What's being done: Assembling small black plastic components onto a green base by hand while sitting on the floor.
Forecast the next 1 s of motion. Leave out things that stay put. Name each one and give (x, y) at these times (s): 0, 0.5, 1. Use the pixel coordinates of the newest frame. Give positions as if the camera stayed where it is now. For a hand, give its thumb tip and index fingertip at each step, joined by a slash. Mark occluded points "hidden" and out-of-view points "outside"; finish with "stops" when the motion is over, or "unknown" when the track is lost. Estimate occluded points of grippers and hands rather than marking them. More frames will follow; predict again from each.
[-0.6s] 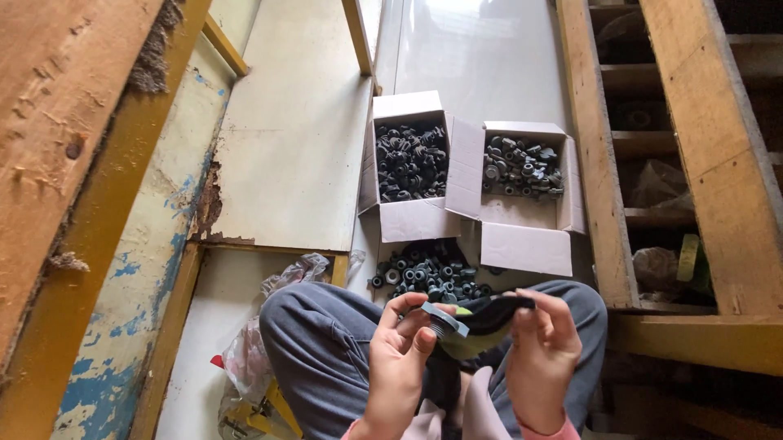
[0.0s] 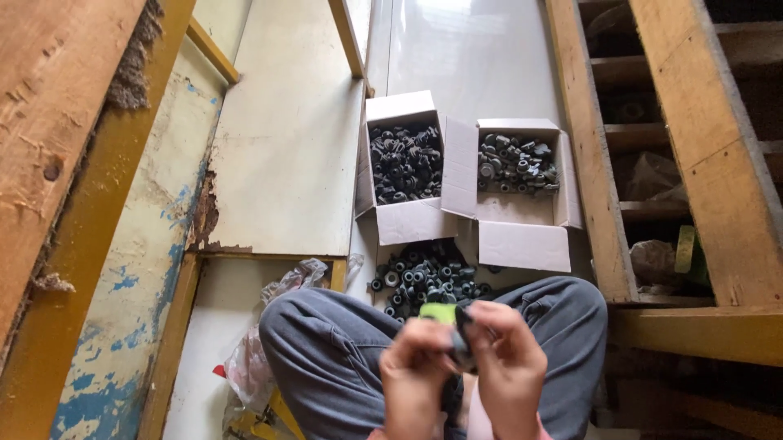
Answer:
green and black cloth: (448, 321) (440, 306) (438, 330)
small dark gray threaded plastic component: (458, 343) (441, 321) (438, 342)
left hand: (464, 353)/(446, 350) (439, 338)/(435, 315) (429, 340)/(435, 328)
right hand: (473, 329)/(473, 320) (455, 341)/(456, 336) (455, 350)/(444, 338)

